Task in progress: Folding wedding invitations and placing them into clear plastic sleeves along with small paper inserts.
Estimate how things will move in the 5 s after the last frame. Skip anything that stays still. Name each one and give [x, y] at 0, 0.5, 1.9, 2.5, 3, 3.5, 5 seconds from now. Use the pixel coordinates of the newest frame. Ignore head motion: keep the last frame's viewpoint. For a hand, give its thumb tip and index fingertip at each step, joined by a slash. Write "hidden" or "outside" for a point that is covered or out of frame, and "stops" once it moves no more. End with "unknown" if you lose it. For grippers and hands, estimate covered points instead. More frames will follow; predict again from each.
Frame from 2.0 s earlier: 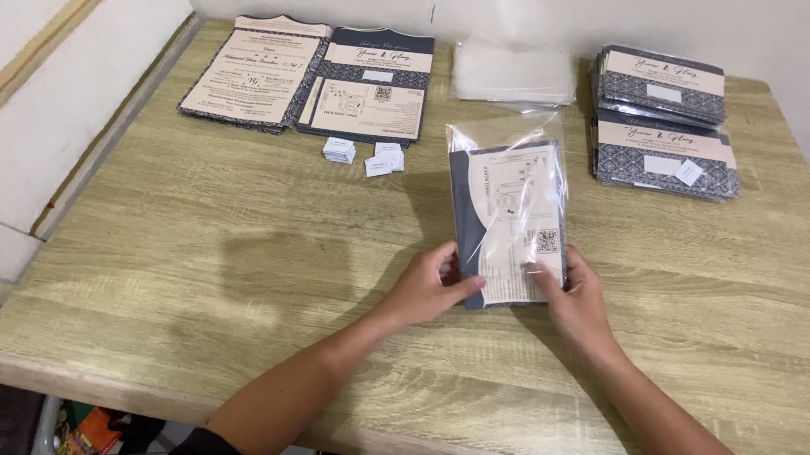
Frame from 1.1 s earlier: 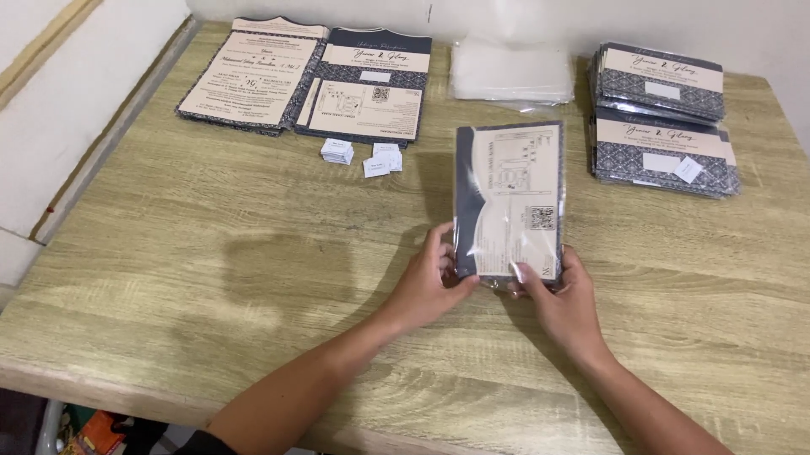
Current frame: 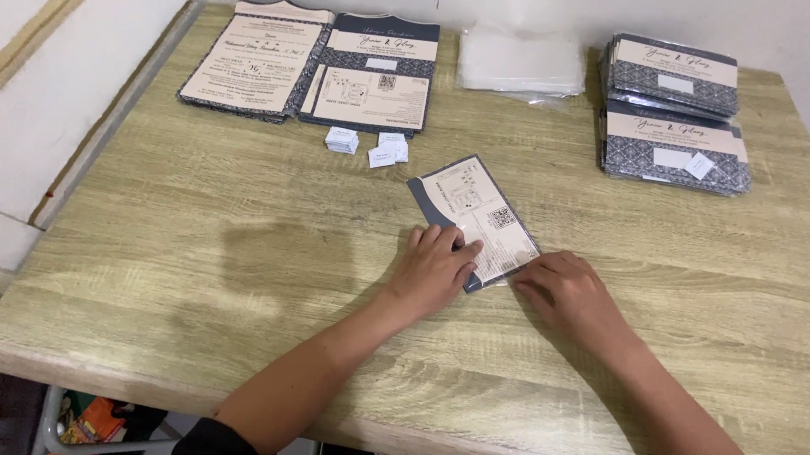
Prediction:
folded wedding invitation in clear sleeve: [475, 222] [469, 230] [479, 265] [463, 299] [476, 321] [472, 334] [458, 343]
left hand: [472, 268]/[477, 252] [483, 270]/[496, 260] [482, 264]/[474, 228] [476, 257]/[463, 259] [473, 275]/[458, 276] [471, 286]/[457, 290] [467, 298]/[449, 298]
right hand: [517, 289]/[517, 282] [514, 301]/[523, 297] [555, 300]/[555, 298] [561, 258]/[556, 258] [569, 245]/[563, 249] [554, 260]/[553, 244] [538, 277]/[531, 276]

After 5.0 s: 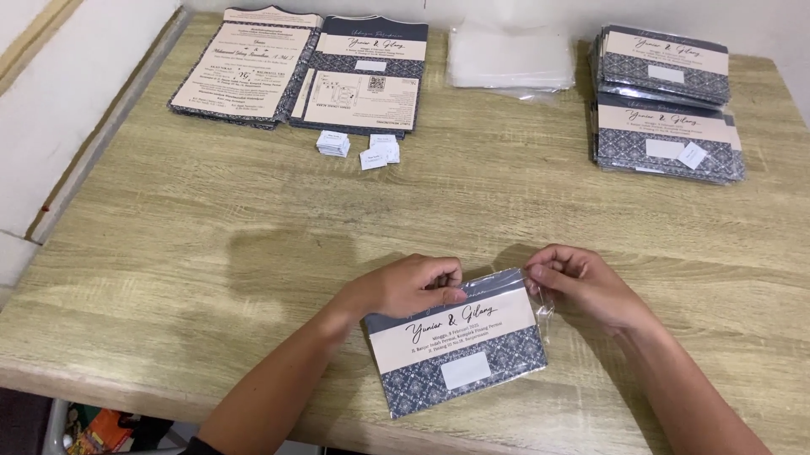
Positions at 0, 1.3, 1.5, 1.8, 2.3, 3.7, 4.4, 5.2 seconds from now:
folded wedding invitation in clear sleeve: [454, 341] [438, 307] [434, 308] [411, 308] [376, 302] stops
small white paper insert: hidden hidden hidden hidden hidden [478, 226] [488, 265] [458, 282]
left hand: [462, 296]/[443, 297] [440, 263]/[422, 266] [435, 262]/[418, 265] [414, 262]/[397, 262] [426, 267]/[417, 242] [438, 265]/[439, 244] [447, 255]/[442, 250] [448, 246]/[445, 245]
right hand: [533, 273]/[526, 272] [531, 302]/[515, 281] [528, 296]/[520, 297] [525, 268]/[523, 263] [397, 179]/[391, 172] [482, 241]/[480, 227] [498, 267]/[488, 261] [457, 298]/[462, 276]

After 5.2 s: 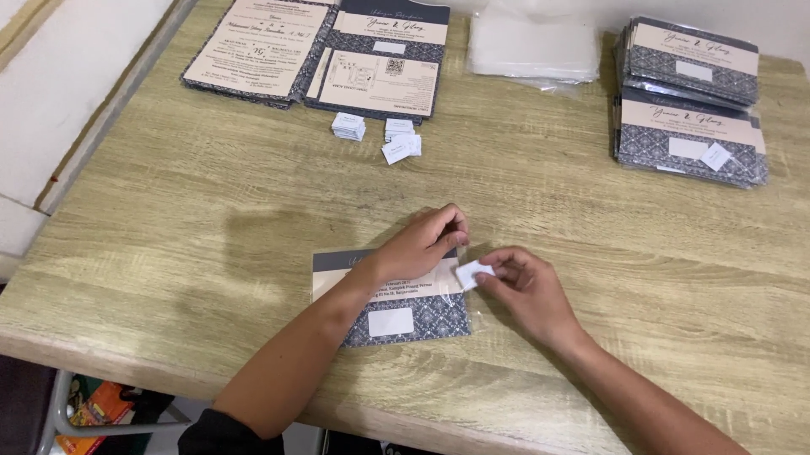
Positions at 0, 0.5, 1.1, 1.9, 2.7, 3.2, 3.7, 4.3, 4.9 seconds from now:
folded wedding invitation in clear sleeve: [391, 296] [390, 291] [469, 263] [528, 242] [499, 234] stops
small white paper insert: [473, 274] [442, 291] [496, 257] hidden hidden hidden hidden hidden hidden
left hand: [465, 237]/[462, 236] [458, 221]/[457, 221] [460, 241]/[452, 218] [467, 229]/[464, 224] [466, 329]/[476, 255] [470, 286]/[461, 250] [466, 281]/[456, 259] [470, 259]/[460, 251] [482, 287]/[467, 246]
right hand: [472, 290]/[478, 268] [469, 310]/[477, 256] [558, 234]/[574, 203] [575, 241]/[581, 248] [540, 314]/[526, 263] [540, 297]/[536, 291] [530, 289]/[533, 272] [541, 271]/[541, 252] [494, 290]/[511, 237]

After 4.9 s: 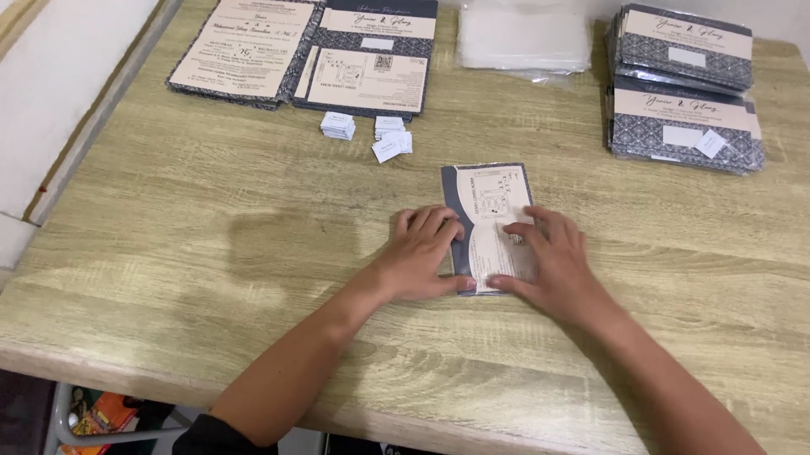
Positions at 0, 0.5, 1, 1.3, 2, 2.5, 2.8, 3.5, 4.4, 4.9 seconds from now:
folded wedding invitation in clear sleeve: [491, 229] [493, 231] [489, 229] [487, 229] [510, 208] [515, 221] [531, 202] [538, 197] [516, 192] [640, 142]
small white paper insert: hidden hidden hidden hidden hidden [438, 244] [454, 225] hidden [441, 189] [555, 156]
left hand: [474, 283]/[459, 242] [471, 282]/[455, 241] [471, 275]/[457, 241] [465, 257]/[456, 239] [463, 231]/[433, 178] [453, 230]/[454, 227] [451, 231]/[460, 214] [450, 214]/[449, 186] [445, 213]/[438, 184] [438, 209]/[436, 202]
right hand: [486, 286]/[503, 232] [546, 267]/[550, 210] [524, 290]/[524, 240] [498, 290]/[504, 283] [588, 242]/[581, 241] [575, 209]/[572, 222] [588, 201]/[577, 197] [571, 217]/[574, 210] [564, 219]/[559, 212] [716, 152]/[727, 130]

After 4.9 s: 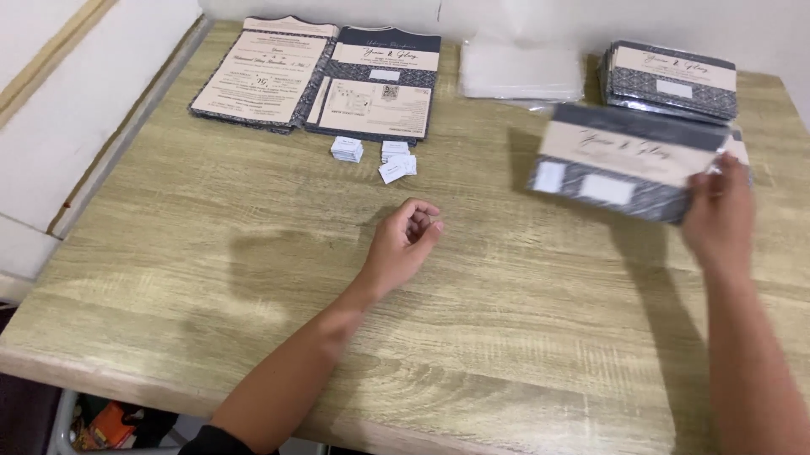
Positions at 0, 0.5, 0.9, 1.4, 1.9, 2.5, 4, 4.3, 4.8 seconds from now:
folded wedding invitation in clear sleeve: [628, 164] [653, 155] [671, 148] stops
small white paper insert: [549, 177] [587, 165] [613, 157] stops
unfolded navy and cream invitation: [376, 82] [376, 82] [376, 82] [376, 82] [366, 79] [375, 76] [341, 277] [342, 274] [344, 271]
left hand: [440, 226]/[439, 219] [428, 227]/[425, 224] [428, 227]/[426, 224] [428, 227]/[425, 222] [423, 225]/[421, 216] [419, 223]/[416, 215] [306, 245]/[314, 220] [305, 242]/[313, 212] [305, 246]/[312, 212]

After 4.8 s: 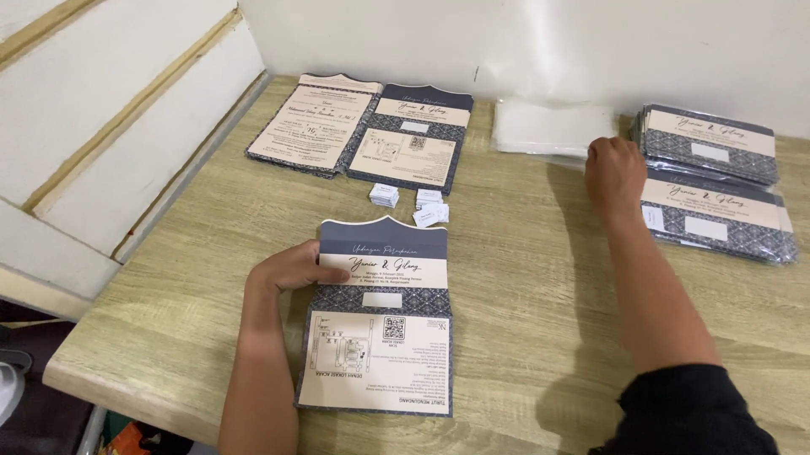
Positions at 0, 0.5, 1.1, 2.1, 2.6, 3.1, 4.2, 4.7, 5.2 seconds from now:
empty clear plastic sleeve: [556, 129] [553, 268] [556, 317] [526, 321] [539, 323] [547, 327] [529, 327] stops
left hand: [345, 285]/[353, 253] [352, 281]/[354, 246] [369, 257]/[350, 231] [496, 352]/[506, 322] [474, 283]/[480, 263] [475, 306]/[510, 297] [510, 385]/[516, 319] [514, 389]/[518, 315] [515, 380]/[518, 317]
right hand: [593, 154]/[596, 153] [588, 322]/[578, 327] [617, 334]/[614, 328] [556, 390]/[559, 369] [608, 357]/[600, 356] [582, 393]/[566, 378] [547, 395]/[542, 385] [517, 392]/[519, 383] [520, 387]/[518, 378]

